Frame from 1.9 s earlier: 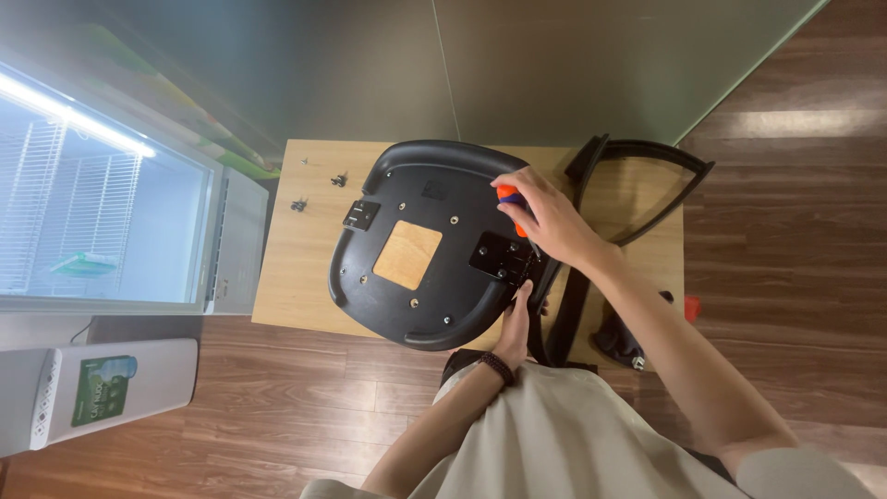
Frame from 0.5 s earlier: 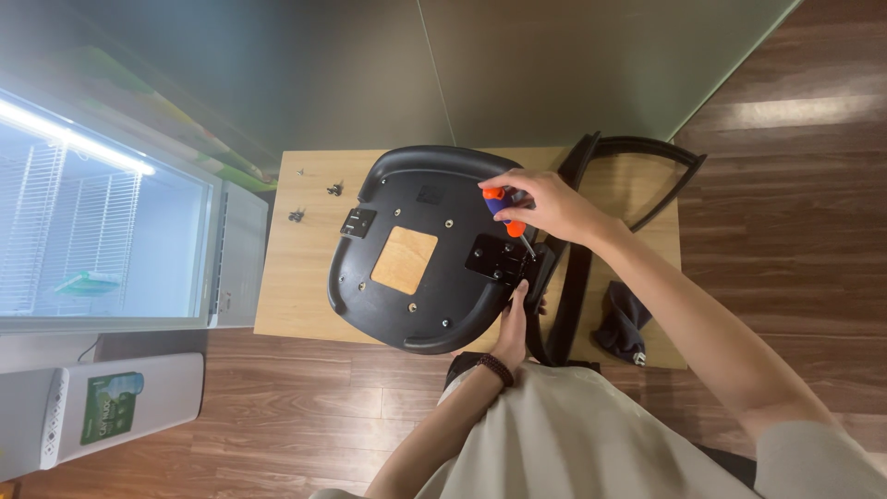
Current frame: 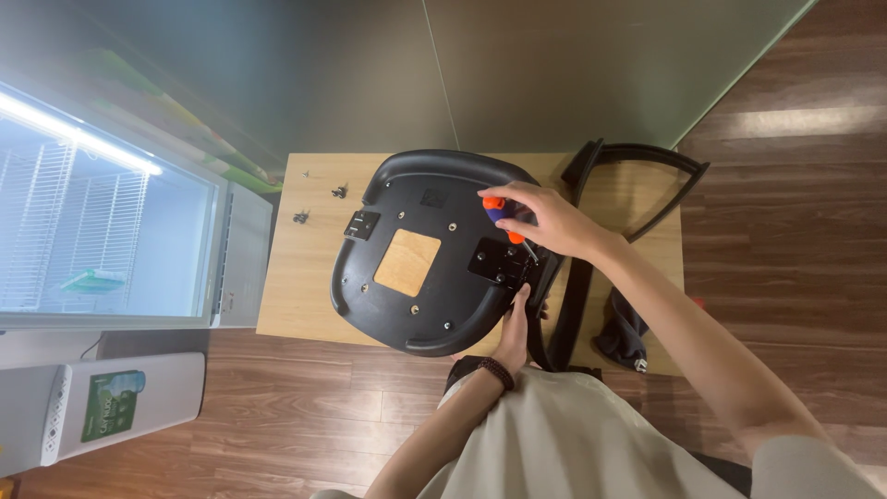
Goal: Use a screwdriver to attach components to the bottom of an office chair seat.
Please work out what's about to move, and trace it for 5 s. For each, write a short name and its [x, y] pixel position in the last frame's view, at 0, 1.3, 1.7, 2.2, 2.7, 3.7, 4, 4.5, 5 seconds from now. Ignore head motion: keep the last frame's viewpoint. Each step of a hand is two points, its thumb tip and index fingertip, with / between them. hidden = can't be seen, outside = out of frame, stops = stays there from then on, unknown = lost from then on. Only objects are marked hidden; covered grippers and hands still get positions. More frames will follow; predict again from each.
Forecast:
orange and blue screwdriver: [507, 223] [518, 216] [515, 218] [518, 216] [511, 216] [529, 251] stops
small dark screw: hidden hidden hidden hidden hidden hidden [326, 201] [340, 205] [412, 205]
left hand: [526, 284]/[547, 298] [527, 284]/[548, 298] [528, 285]/[549, 298] [524, 284]/[549, 301] [532, 288]/[529, 295] [323, 212]/[321, 205] [329, 210]/[325, 193] [339, 204]/[340, 202] [431, 200]/[435, 195]
right hand: [498, 227]/[480, 195] [504, 219]/[503, 185] [507, 219]/[500, 190] [506, 224]/[504, 188] [506, 218]/[496, 186] [511, 239]/[511, 218] [507, 241]/[511, 219] [511, 248]/[519, 226] [514, 235]/[518, 222]

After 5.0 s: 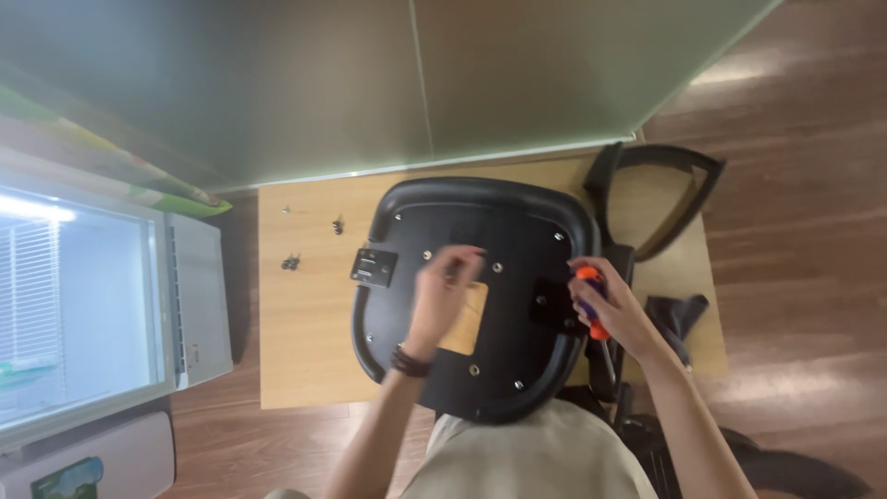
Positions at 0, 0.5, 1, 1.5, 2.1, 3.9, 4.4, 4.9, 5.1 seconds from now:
orange and blue screwdriver: [593, 305] [647, 308] [665, 329] [645, 386] [634, 378] [627, 405] [649, 388] [640, 384] [648, 383]
small dark screw: [455, 269] [598, 308] hidden hidden hidden hidden hidden hidden hidden
left hand: [477, 261]/[478, 253] [594, 309]/[592, 313] [588, 447]/[557, 353] [543, 397]/[551, 347] [551, 390]/[555, 346] unknown
right hand: [576, 286]/[571, 267] [613, 313]/[611, 300] [635, 347]/[633, 332] [613, 398]/[611, 384] [605, 386]/[618, 388] [623, 437]/[597, 416] [634, 417]/[624, 406] [623, 403]/[618, 394] [629, 401]/[623, 389]

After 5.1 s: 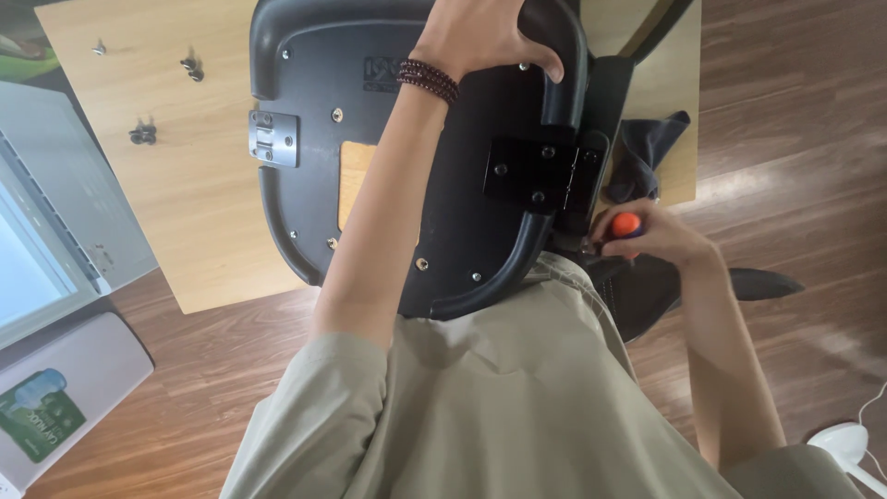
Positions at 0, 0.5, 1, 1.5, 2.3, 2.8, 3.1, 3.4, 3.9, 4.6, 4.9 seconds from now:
orange and blue screwdriver: [628, 229] [617, 212] [630, 206] [629, 215] [622, 211] [615, 220] [619, 217] [616, 211] [621, 213] [643, 158] [622, 150]
small dark screw: hidden [574, 207] [570, 208] [577, 205] [577, 208] [576, 206] [576, 206] [576, 206] [574, 209] [578, 225] [578, 225]
left hand: [559, 73]/[517, 5] [563, 71]/[519, 4] [566, 82]/outside stops
right hand: [606, 251]/[598, 238] [586, 222]/[582, 197] [582, 236]/[579, 207] [590, 229]/[589, 209] [577, 223]/[588, 203] [572, 233]/[583, 197] [575, 223]/[593, 209] [565, 230]/[589, 198] [569, 223]/[593, 202] [615, 152]/[641, 96] [592, 148]/[613, 95]

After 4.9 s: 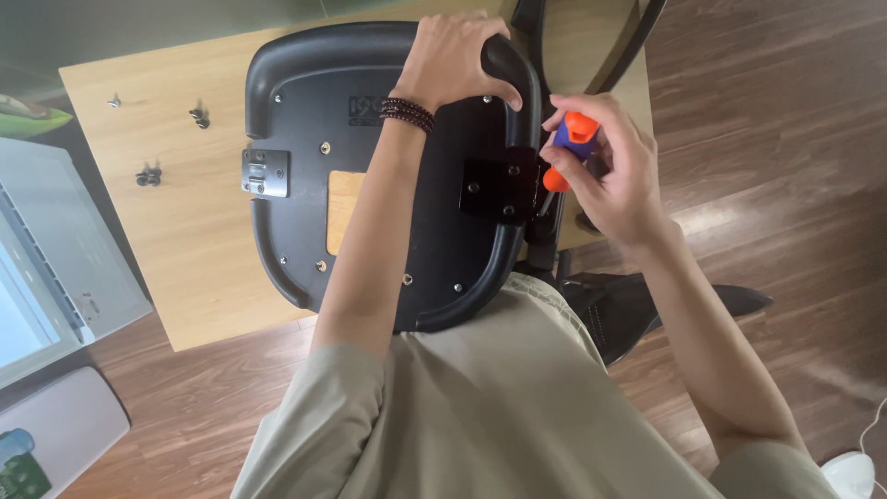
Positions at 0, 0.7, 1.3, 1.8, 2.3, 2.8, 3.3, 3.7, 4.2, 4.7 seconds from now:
orange and blue screwdriver: [570, 148] [528, 192] [526, 187] [536, 172] [540, 180] [540, 186] [564, 172] [553, 183] [542, 172] [553, 171]
right hand: [545, 150]/[556, 104] [520, 213]/[494, 165] [508, 204]/[492, 167] [511, 188]/[515, 143] [541, 193]/[524, 151] [531, 211]/[531, 166] [535, 180]/[552, 136] [536, 200]/[533, 158] [540, 171]/[527, 136] [524, 180]/[540, 136]

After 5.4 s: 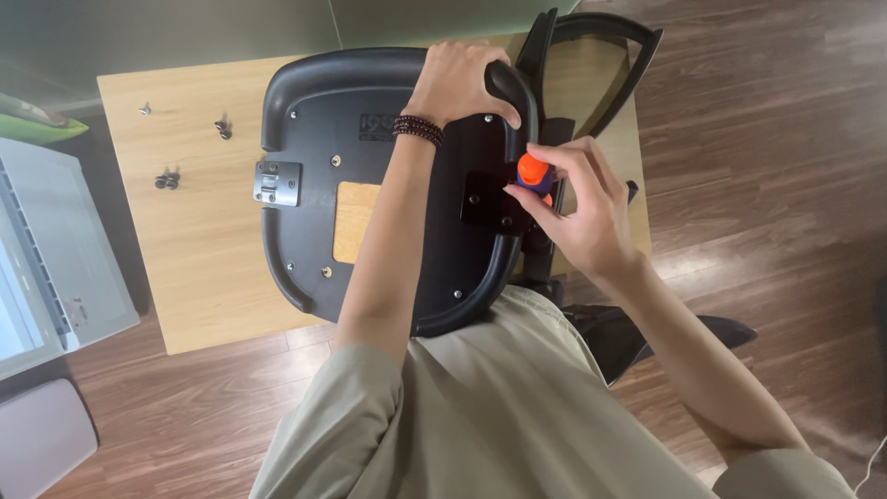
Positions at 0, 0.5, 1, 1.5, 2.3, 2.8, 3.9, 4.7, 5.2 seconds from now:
orange and blue screwdriver: [535, 179] [533, 188] [546, 197] [545, 203] [534, 215] [548, 205] [548, 194] [554, 199] [540, 208]
right hand: [509, 192]/[530, 149] [528, 203]/[539, 173] [537, 216]/[540, 180] [552, 219]/[532, 196] [546, 224]/[526, 200] [554, 215]/[543, 197] [528, 198]/[545, 172] [553, 210]/[558, 182] [535, 222]/[542, 191]

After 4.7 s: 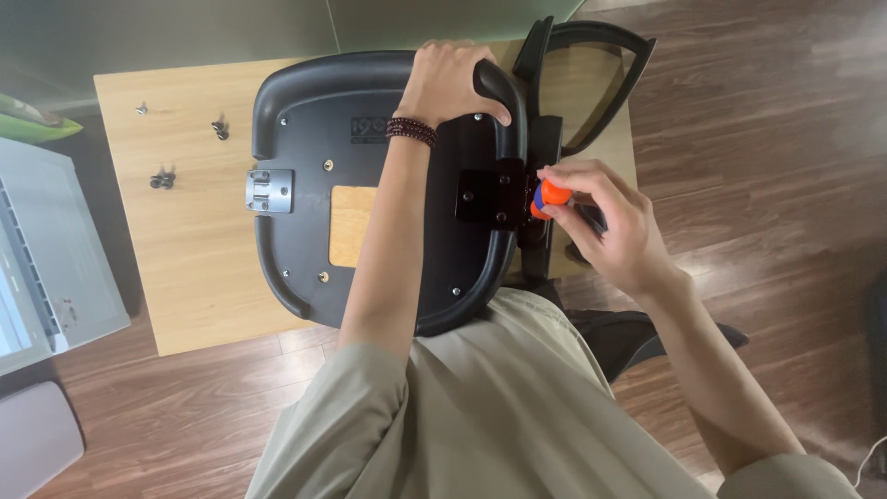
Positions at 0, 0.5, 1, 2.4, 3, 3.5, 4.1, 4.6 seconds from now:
orange and blue screwdriver: [549, 197] [536, 205] [598, 182] [568, 230] stops
black office chair seat: [388, 193] [389, 193] [392, 192] [407, 186] stops
black chair armrest: [539, 205] [539, 205] [539, 205] [561, 180] [565, 183] [568, 185] [561, 176] [569, 181]
left hand: [510, 122]/[484, 70] [510, 121]/[483, 67] [508, 118]/[484, 64] [543, 202]/[533, 176] [546, 219]/[545, 205] [534, 216]/[534, 203] [590, 317]/[569, 293] [525, 231]/[524, 231]
right hand: [549, 207]/[553, 179] [531, 219]/[537, 188] [626, 166]/[610, 142] [537, 204]/[540, 216] [543, 200]/[541, 216] [546, 199]/[544, 217] [540, 194]/[548, 217] [539, 200]/[539, 214]

